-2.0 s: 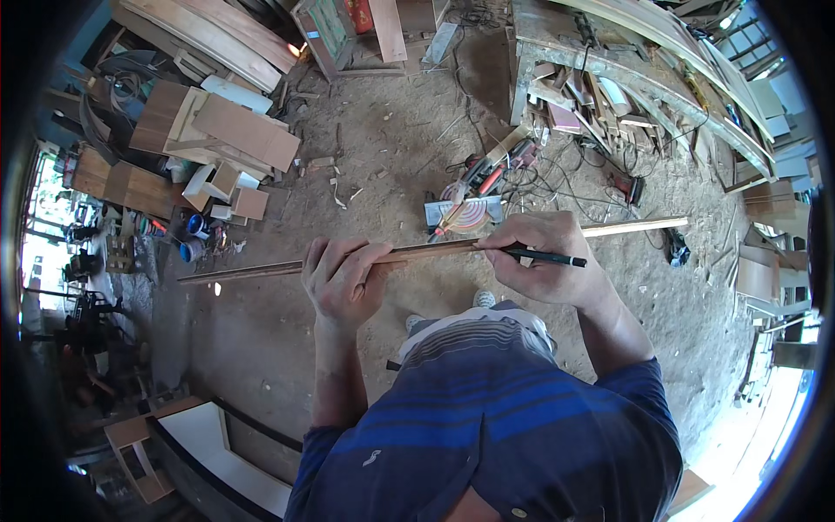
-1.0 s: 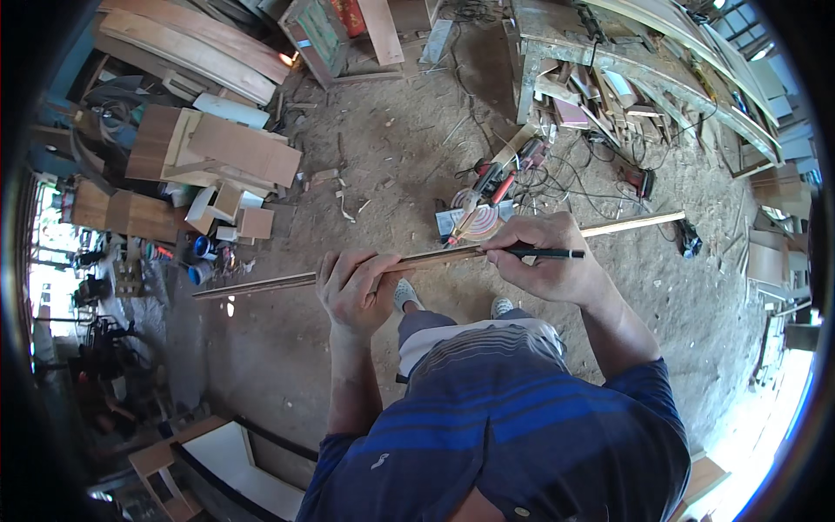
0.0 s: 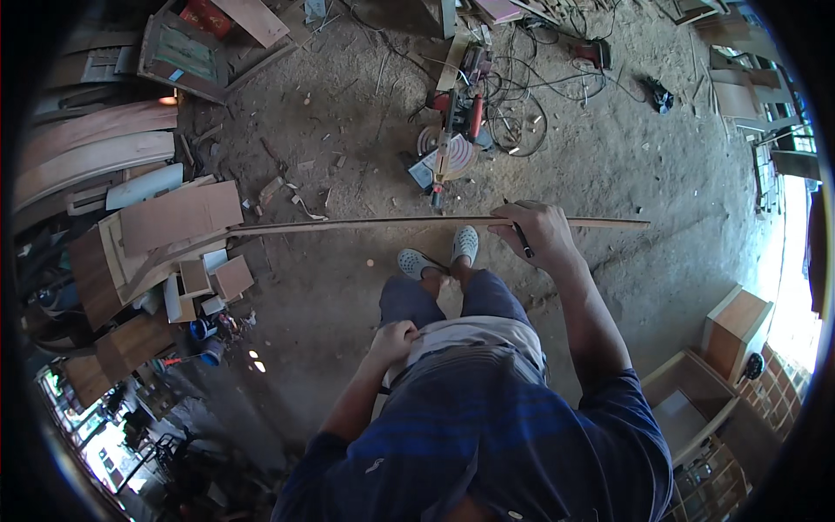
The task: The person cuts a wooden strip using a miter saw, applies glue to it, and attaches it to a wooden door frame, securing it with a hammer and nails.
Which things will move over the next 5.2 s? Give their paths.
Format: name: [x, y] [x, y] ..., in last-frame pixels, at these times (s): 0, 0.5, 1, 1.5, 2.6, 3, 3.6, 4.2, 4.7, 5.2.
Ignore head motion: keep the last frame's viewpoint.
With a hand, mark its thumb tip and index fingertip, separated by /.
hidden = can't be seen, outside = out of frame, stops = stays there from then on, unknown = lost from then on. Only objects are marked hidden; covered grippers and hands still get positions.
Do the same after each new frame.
wooden molding strip: [437, 221] [439, 188] [432, 187] [422, 177] [406, 170] [408, 164] [408, 164] [408, 164] [420, 168] [407, 174]
black pencil: [521, 235] [501, 204] [479, 190] [490, 194] [474, 207] stops
left hand: [418, 334]/[413, 330] [492, 348]/[495, 349] [420, 201]/[411, 197] [419, 181]/[412, 184] [425, 168]/[412, 173] [442, 137]/[437, 130] [452, 143]/[450, 139] [451, 140]/[447, 134] [421, 167]/[407, 163] [422, 170]/[414, 176]
right hand: [498, 228]/[502, 215] [484, 206]/[488, 197] [469, 199]/[475, 192] [497, 191]/[496, 183] [489, 96]/[491, 96] [488, 101]/[491, 99] [485, 102]/[487, 103] [485, 100]/[486, 100] [486, 97]/[487, 97] [483, 119]/[485, 115]

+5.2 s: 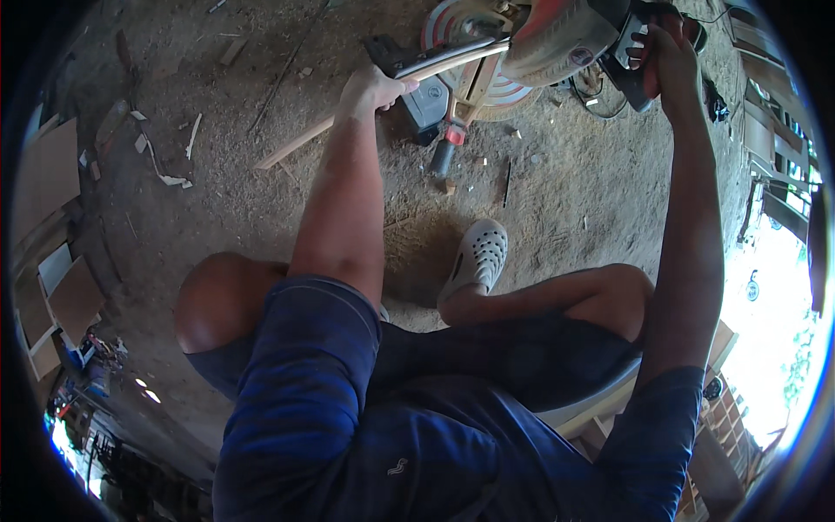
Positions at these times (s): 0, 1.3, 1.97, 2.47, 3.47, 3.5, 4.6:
wooden molding strip: [415, 77] [386, 90] stops
red and black miter saw: [541, 50] [530, 64] [536, 62] [532, 64] [527, 69] stops
left hand: [416, 86]/[392, 97] [416, 80]/[384, 77] [423, 79]/[394, 87] [421, 83]/[388, 76] stops
right hand: [647, 26]/[640, 22] [658, 54]/[621, 63] [661, 71]/[623, 77] [652, 84]/[611, 87] [643, 97]/[600, 96] [642, 97]/[599, 96] [634, 104]/[592, 102]

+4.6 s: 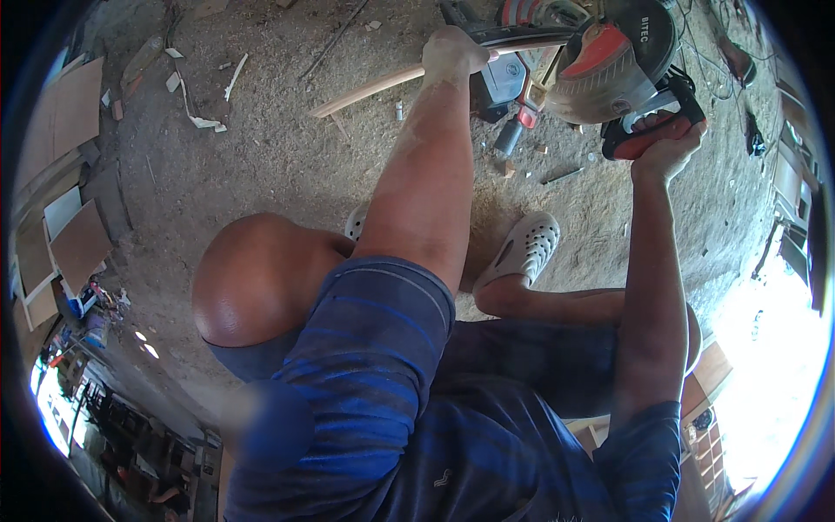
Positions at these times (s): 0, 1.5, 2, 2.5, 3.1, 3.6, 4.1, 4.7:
wooden molding strip: [494, 50] [482, 55] [475, 53] [460, 54] outside hidden hidden hidden
red and black miter saw: [600, 68] [590, 74] [590, 71] [607, 61] [621, 35] [631, 24] [637, 8] [637, 8]
left hand: [497, 56]/[459, 44] [492, 60]/[458, 46] [496, 57]/[463, 43] [487, 54]/[454, 44] outside/[421, 18] unknown
right hand: [704, 125]/[665, 113] [685, 134]/[648, 120] [681, 134]/[650, 118] [729, 98]/[688, 84] [734, 27]/[746, 42] [732, 19]/[738, 32] unknown

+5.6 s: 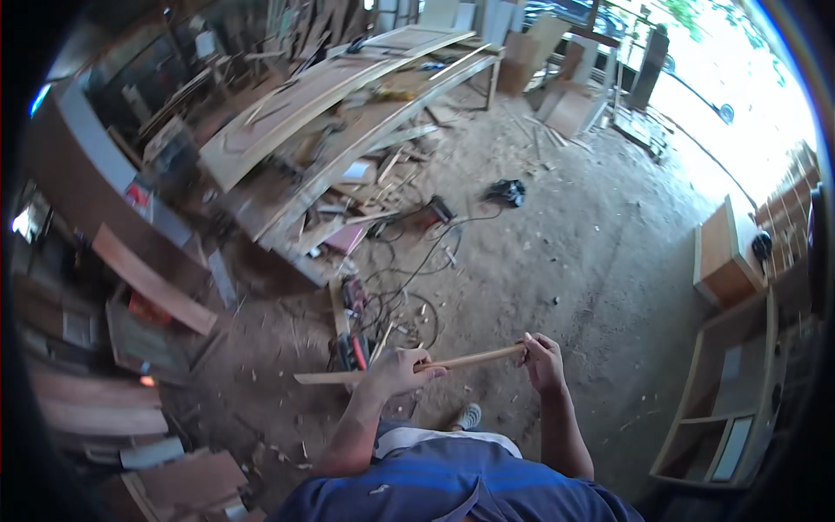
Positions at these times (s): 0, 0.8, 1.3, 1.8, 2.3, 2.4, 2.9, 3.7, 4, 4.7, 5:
wooden molding strip: [417, 368] [474, 134] [513, 92] [484, 62] [453, 33] [448, 30] [418, 20] [399, 25] stops
wooden molding strip: hidden hidden [384, 54] [384, 54] [386, 55] [387, 54] [403, 45] [407, 48] [409, 40] [444, 33] [445, 36]
left hand: [444, 373]/[426, 368] [509, 170]/[494, 176] [493, 93]/[488, 89] [425, 74]/[426, 77] [402, 64]/[404, 67] [403, 65]/[404, 66] [432, 56]/[432, 59] [443, 54]/[443, 58] [442, 46]/[441, 50] [456, 43]/[454, 44] [441, 44]/[439, 42]
right hand: [528, 335]/[522, 342] [525, 167]/[528, 160] [537, 119]/[538, 117] [516, 80]/[518, 80] [481, 46]/[480, 46] [474, 44]/[472, 43] [427, 33]/[425, 33] [399, 33]/[395, 30] [401, 36]/[399, 35] [447, 39]/[444, 39] [448, 41]/[446, 40]

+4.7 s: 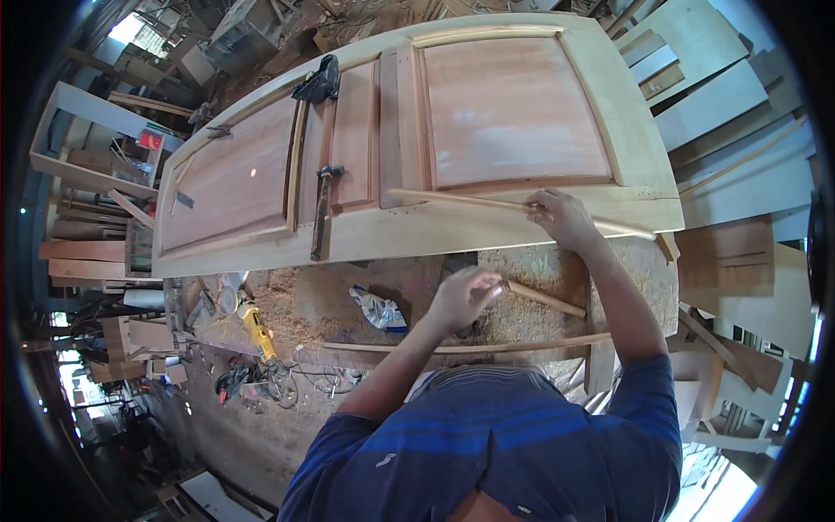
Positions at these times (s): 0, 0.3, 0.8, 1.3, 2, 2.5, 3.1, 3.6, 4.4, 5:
wooden molding strip: [522, 207] [525, 211] [541, 199] [543, 193] [548, 194] [515, 190] [510, 194] [500, 194] [490, 187] [528, 186]
left hand: [498, 290]/[497, 279] [469, 244]/[470, 230] [465, 210]/[466, 198] [463, 215]/[464, 208] [459, 219]/[464, 213] [465, 216]/[468, 211] [478, 217]/[482, 193] [473, 217]/[471, 197] [472, 220]/[471, 199] [464, 214]/[468, 199]
right hand: [532, 217]/[530, 203] [541, 214]/[540, 202] [551, 204]/[549, 193] [556, 210]/[553, 200] [560, 218]/[555, 211] [564, 213]/[559, 207] [574, 203]/[567, 188] [581, 205]/[574, 190] [575, 210]/[571, 191] [566, 199]/[571, 180]

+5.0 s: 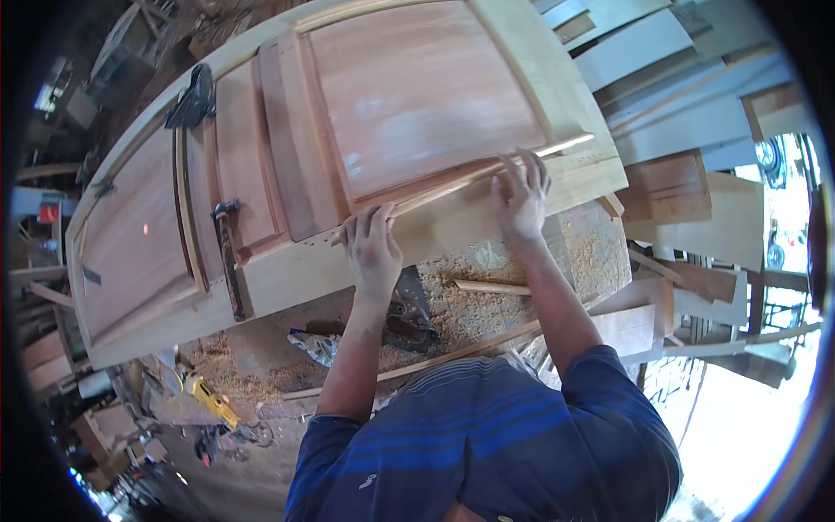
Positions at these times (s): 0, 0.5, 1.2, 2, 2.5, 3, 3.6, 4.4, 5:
wooden molding strip: [466, 179] [467, 173] [461, 168] [457, 156] [290, 93] [294, 94] [312, 116] stops
left hand: [391, 222]/[393, 205] [383, 213]/[385, 202] [379, 206]/[379, 193] [360, 198]/[355, 188] [288, 167]/[284, 172] [305, 154]/[296, 164] [333, 159]/[313, 163] stops
right hand: [501, 178]/[505, 157] [491, 176]/[491, 158] [506, 331]/[506, 314] [498, 340]/[502, 323] stops

